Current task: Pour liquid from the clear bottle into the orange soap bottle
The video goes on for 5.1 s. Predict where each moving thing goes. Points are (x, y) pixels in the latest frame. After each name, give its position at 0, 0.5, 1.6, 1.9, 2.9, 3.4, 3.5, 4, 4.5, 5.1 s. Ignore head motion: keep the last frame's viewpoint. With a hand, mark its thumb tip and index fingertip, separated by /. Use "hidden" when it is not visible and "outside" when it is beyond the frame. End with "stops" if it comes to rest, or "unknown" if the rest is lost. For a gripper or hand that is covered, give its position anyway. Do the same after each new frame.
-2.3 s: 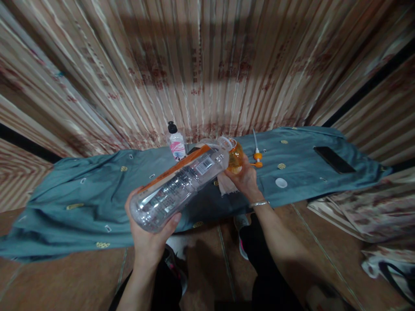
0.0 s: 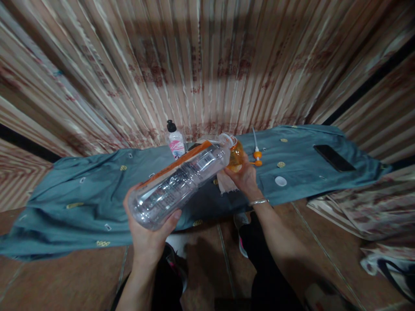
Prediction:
left hand: (181, 208)/(146, 188) (179, 208)/(145, 187) (179, 209)/(143, 187) (179, 208)/(144, 187) (182, 208)/(149, 188) (181, 208)/(151, 188) (181, 207)/(153, 188) (176, 203)/(154, 185) (178, 204)/(150, 183) (179, 207)/(143, 184)

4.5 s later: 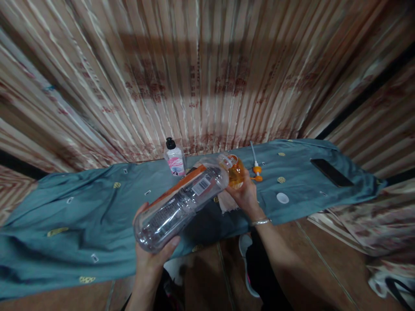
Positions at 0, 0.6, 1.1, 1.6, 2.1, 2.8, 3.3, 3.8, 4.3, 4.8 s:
large clear bottle with orange label: (182, 203) (180, 208) (179, 209) (180, 208) (179, 208) (177, 208) (176, 210) stops
left hand: (178, 232)/(147, 205) (179, 235)/(139, 207) (179, 238)/(137, 209) (181, 237)/(136, 208) (181, 235)/(135, 208) (177, 237)/(140, 212) (179, 238)/(137, 212) (178, 239)/(136, 214) (178, 239)/(134, 214) (175, 240)/(131, 215)

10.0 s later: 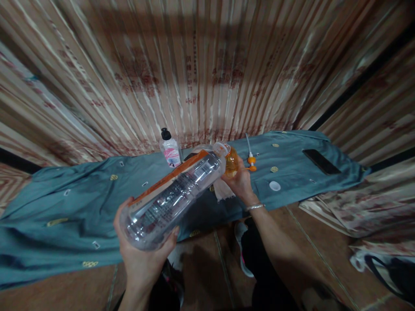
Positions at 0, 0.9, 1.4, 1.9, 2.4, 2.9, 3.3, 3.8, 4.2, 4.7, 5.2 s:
left hand: (173, 225)/(130, 202) (177, 222)/(129, 200) (179, 221)/(132, 200) (175, 225)/(132, 201) (175, 225)/(133, 202) (174, 226)/(134, 202) (174, 226)/(133, 202) (175, 224)/(137, 201) (176, 221)/(138, 198) (176, 223)/(137, 201) (180, 219)/(140, 199)

